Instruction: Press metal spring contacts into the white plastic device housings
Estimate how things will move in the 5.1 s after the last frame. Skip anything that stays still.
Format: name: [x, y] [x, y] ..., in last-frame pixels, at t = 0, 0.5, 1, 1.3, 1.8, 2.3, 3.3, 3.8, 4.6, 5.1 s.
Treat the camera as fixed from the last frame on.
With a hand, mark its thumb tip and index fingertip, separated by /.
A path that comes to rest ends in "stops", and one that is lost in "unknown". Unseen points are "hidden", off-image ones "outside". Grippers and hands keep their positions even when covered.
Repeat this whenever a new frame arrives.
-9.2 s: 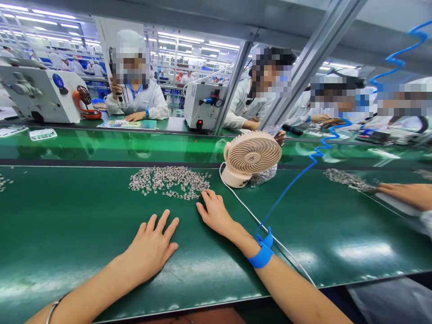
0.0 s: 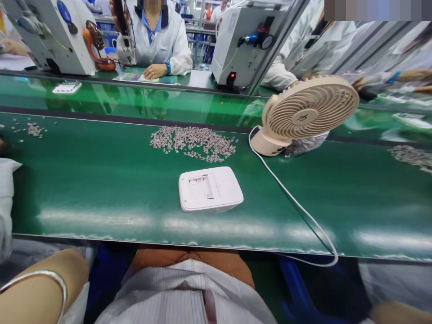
white plastic device housing: [211, 189] [211, 189] [211, 189] [211, 189] [220, 192] [199, 172] [205, 181] [204, 181] [201, 185] [201, 184]
small metal spring contact: hidden hidden [210, 160] [212, 158] [237, 143] [233, 150] [210, 170] [212, 170] [216, 176] [220, 177]

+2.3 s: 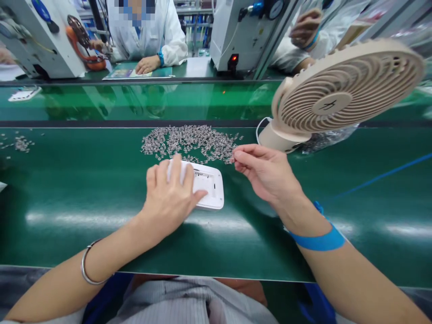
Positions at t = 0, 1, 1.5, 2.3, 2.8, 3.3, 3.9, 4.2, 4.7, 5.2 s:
white plastic device housing: [192, 184] [198, 199] [197, 199] [197, 199] [197, 197] [197, 197] [197, 197] [182, 198] [86, 184] [88, 187]
white plastic device housing: hidden [376, 166] [376, 166] [376, 166] [376, 166] [376, 166] [376, 166] [376, 166] [376, 166] [361, 173]
small metal spring contact: [232, 157] [202, 187] [206, 185] [213, 188] [218, 188] [215, 189] [214, 191] hidden hidden hidden
left hand: [202, 191]/[188, 173] [213, 202]/[203, 197] [215, 211]/[207, 200] [217, 225]/[213, 202] [219, 223]/[217, 202] [219, 224]/[218, 201] [218, 224]/[217, 202] [212, 215]/[202, 199] [148, 158]/[133, 146] [192, 189]/[191, 164]
right hand: [233, 154]/[236, 153] [207, 190]/[208, 184] [208, 186]/[209, 188] [221, 185]/[219, 196] [225, 186]/[218, 192] [225, 194]/[212, 192] [220, 188]/[217, 185] [229, 176]/[227, 174] [341, 153]/[406, 150] [366, 173]/[379, 169]

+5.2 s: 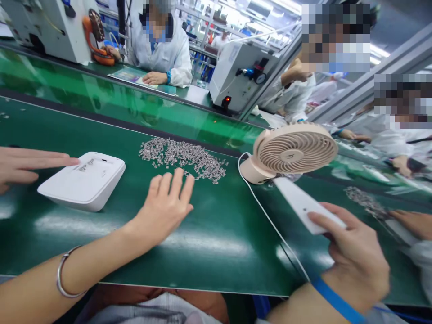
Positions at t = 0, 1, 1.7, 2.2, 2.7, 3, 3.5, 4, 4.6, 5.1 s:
white plastic device housing: [309, 207] [213, 215] [192, 211] [187, 207] [187, 203] [189, 203] [192, 203] [186, 205] stops
small metal spring contact: hidden [225, 164] [220, 177] [204, 189] [195, 201] [194, 200] [199, 202] [198, 196] stops
left hand: [188, 200]/[192, 177] [200, 237]/[203, 225] [205, 262]/[212, 227] [200, 236]/[200, 214] [195, 207]/[190, 208] [190, 206]/[186, 212] [195, 209]/[192, 206] [200, 227]/[196, 204] [202, 231]/[202, 207] [202, 231]/[202, 208]
right hand: [311, 208]/[318, 206] [229, 162]/[227, 164] [225, 177]/[221, 175] [209, 189]/[205, 184] [202, 210]/[187, 204] [201, 211]/[188, 204] [205, 203]/[199, 208] [206, 197]/[199, 201] [208, 197]/[202, 200] [209, 203]/[200, 199]

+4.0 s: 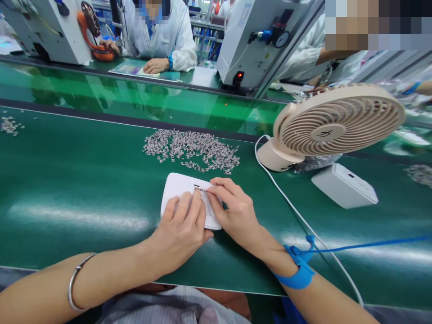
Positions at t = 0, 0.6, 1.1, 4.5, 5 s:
white plastic device housing: [344, 186] [344, 186] [344, 186] [281, 175] [203, 206]
left hand: [209, 224]/[204, 199] [212, 227]/[211, 202] [212, 227]/[211, 203] [217, 244]/[226, 231] [215, 230]/[210, 201]
right hand: [214, 191]/[207, 196] [217, 191]/[210, 195] [218, 197]/[208, 194] [264, 217]/[296, 176] [255, 152]/[247, 154]

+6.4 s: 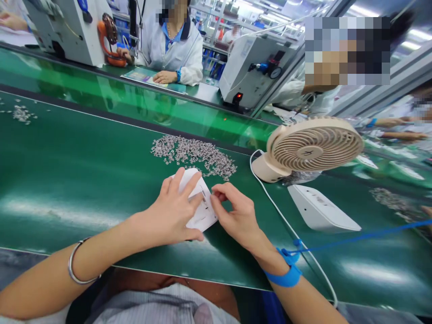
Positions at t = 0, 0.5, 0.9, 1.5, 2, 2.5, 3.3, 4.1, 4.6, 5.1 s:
white plastic device housing: [194, 201] [188, 198] [188, 198] [188, 198] [189, 197] [189, 197] [164, 183] [182, 196] [94, 171] [96, 171]
white plastic device housing: [321, 210] [321, 210] [321, 210] [321, 210] [321, 210] [321, 210] [321, 210] [321, 210] [321, 210] [307, 221]
left hand: [200, 233]/[204, 192] [201, 222]/[195, 191] [201, 223]/[196, 193] [203, 227]/[204, 193] [205, 224]/[202, 192] [207, 221]/[202, 192] [177, 194]/[172, 181] [198, 226]/[203, 203] [147, 161]/[138, 158] [192, 203]/[198, 176]
right hand: [217, 194]/[209, 194] [214, 192]/[211, 198] [210, 192]/[205, 198] [212, 192]/[208, 198] [215, 193]/[208, 195] [214, 200]/[203, 197] [234, 183]/[234, 178] [203, 192]/[199, 187] [301, 182]/[332, 181] [303, 227]/[324, 219]

